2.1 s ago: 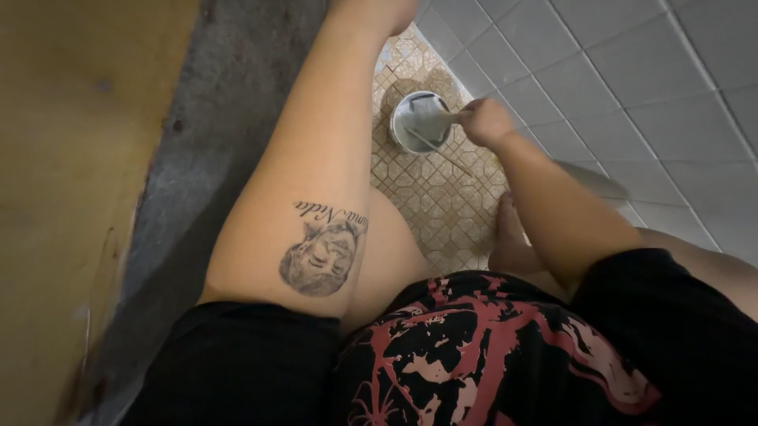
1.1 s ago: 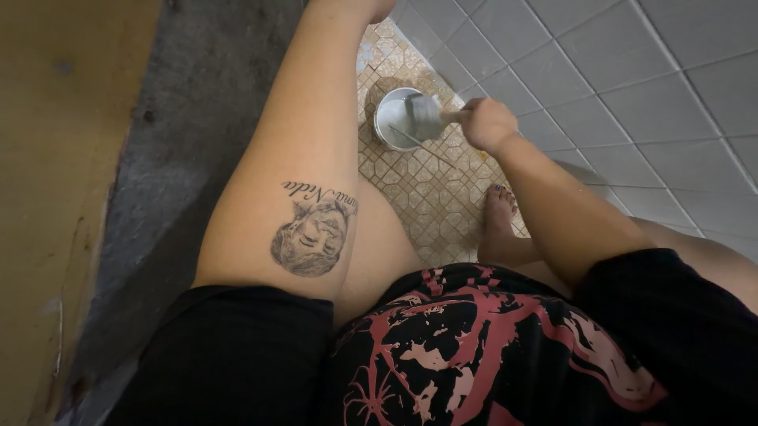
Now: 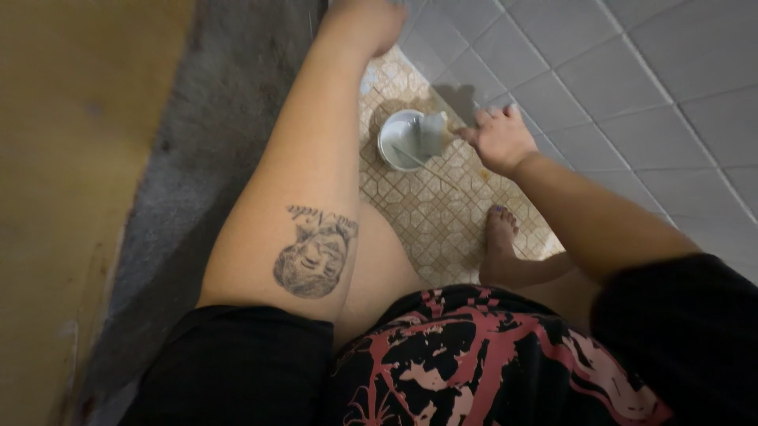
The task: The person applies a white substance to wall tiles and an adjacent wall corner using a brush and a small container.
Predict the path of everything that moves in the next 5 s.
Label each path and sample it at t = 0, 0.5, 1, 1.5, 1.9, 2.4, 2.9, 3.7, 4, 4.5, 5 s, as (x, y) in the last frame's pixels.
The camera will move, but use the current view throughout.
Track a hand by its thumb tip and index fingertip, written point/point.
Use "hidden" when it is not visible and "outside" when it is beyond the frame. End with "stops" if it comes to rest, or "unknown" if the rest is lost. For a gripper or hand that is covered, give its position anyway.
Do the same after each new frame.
paintbrush with wooden handle: (448, 134) (454, 81) outside hidden hidden hidden hidden hidden hidden hidden hidden
left hand: (408, 10)/(386, 19) outside outside outside outside outside outside outside outside outside outside
right hand: (482, 143)/(459, 134) (490, 115)/(493, 100) outside unknown

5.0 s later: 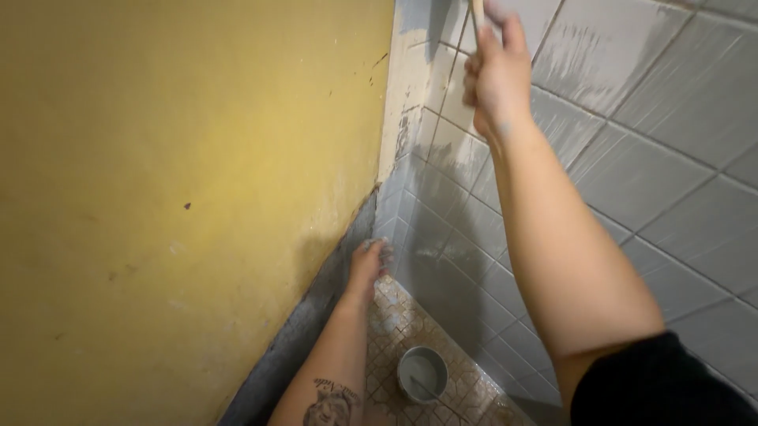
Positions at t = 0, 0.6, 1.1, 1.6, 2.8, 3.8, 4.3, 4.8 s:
paintbrush with wooden handle: (477, 12) (446, 45) (445, 61) (446, 71) (436, 81) (457, 106) (439, 116) (423, 118)
right hand: (482, 42)/(478, 25) (453, 90)/(454, 64) (449, 85)/(447, 61) (449, 101)/(446, 80) (447, 114)/(445, 90) (459, 126)/(456, 110) (443, 144)/(440, 129) (427, 156)/(426, 137)

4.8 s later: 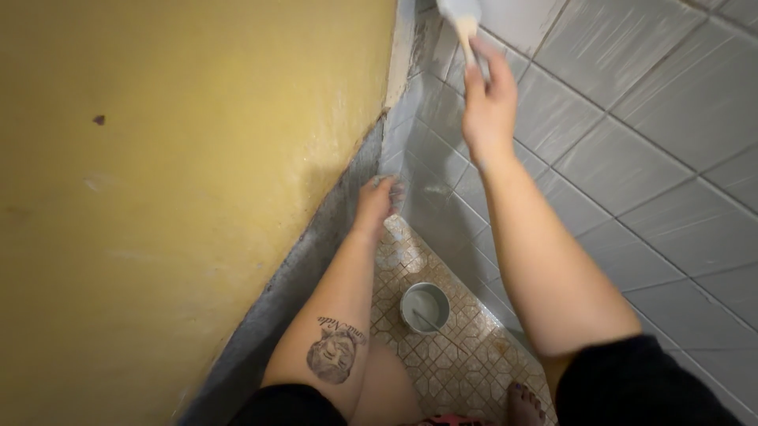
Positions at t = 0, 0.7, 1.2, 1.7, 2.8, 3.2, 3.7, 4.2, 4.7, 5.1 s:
paintbrush with wooden handle: (464, 24) (432, 56) (435, 67) (424, 125) (418, 129) (466, 61) (433, 113) (428, 130) (423, 156) (432, 90)
right hand: (461, 78)/(464, 51) (441, 95)/(441, 70) (443, 106)/(442, 83) (440, 137)/(435, 136) (443, 130)/(435, 129) (471, 72)/(469, 77) (449, 131)/(448, 126) (443, 142)/(443, 135) (437, 169)/(437, 163) (439, 124)/(440, 113)

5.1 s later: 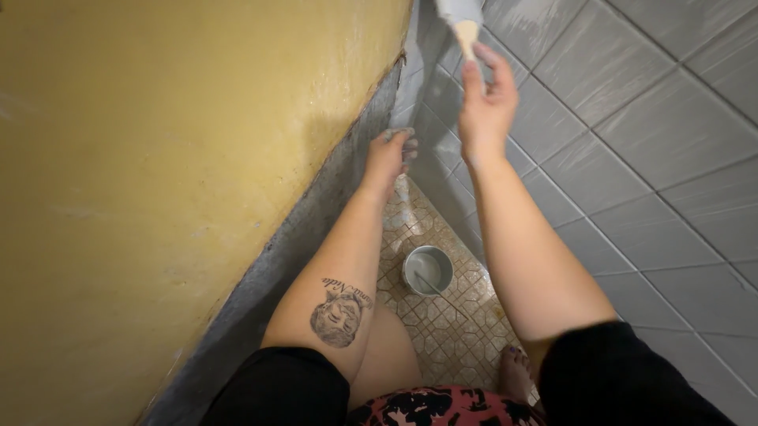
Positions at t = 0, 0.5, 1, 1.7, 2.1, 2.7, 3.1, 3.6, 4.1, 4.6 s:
paintbrush with wooden handle: (465, 28) (439, 115) (495, 17) (457, 42) (439, 55) outside outside outside outside (435, 72)
left hand: (406, 134)/(412, 132) (404, 133)/(411, 131) (406, 133)/(411, 132) (400, 136)/(405, 136) (402, 125)/(409, 124) (407, 128)/(412, 129) (409, 122)/(414, 123) (408, 122)/(413, 123) (411, 120)/(418, 119) (428, 104)/(444, 107)
right hand: (466, 73)/(469, 59) (450, 128)/(450, 125) (518, 47)/(502, 60) outside (442, 95)/(448, 78) outside (491, 1)/outside outside (496, 4)/(483, 4) (437, 108)/(443, 97)

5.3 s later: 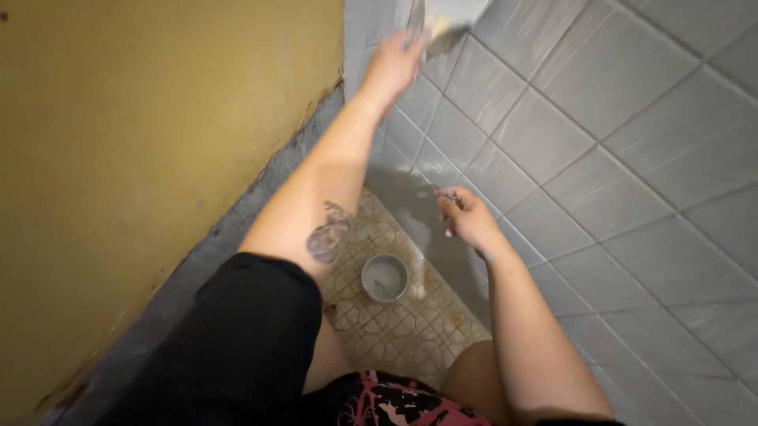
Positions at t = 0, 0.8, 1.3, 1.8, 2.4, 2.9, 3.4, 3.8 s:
paintbrush with wooden handle: (443, 24) (421, 102) (410, 138) (464, 17) (403, 233) (411, 263) (410, 292) (414, 282)
right hand: (440, 203)/(436, 200) (443, 211)/(440, 203) (452, 218)/(446, 211) (454, 225)/(450, 218) (402, 247)/(390, 260) (416, 269)/(425, 275) (421, 297)/(420, 291) (420, 285)/(426, 282)

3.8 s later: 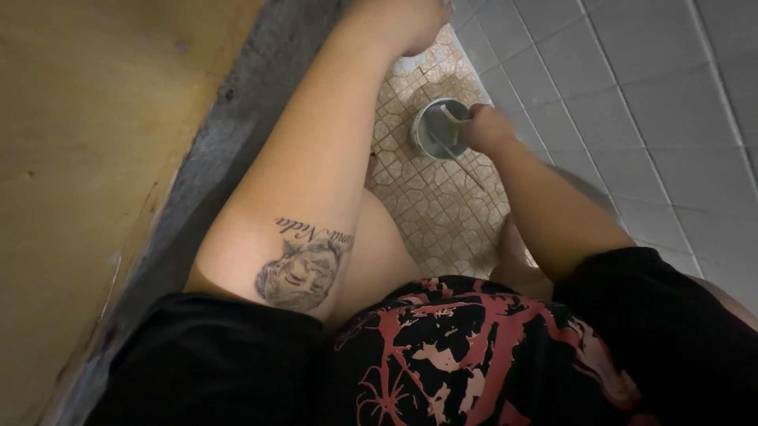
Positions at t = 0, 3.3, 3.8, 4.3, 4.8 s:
paintbrush with wooden handle: (452, 120) (473, 129) (471, 120) (461, 129) (482, 120)
right hand: (460, 126)/(468, 122) (493, 134)/(492, 137) (487, 125)/(494, 124) (483, 148)/(479, 132) (515, 141)/(503, 123)

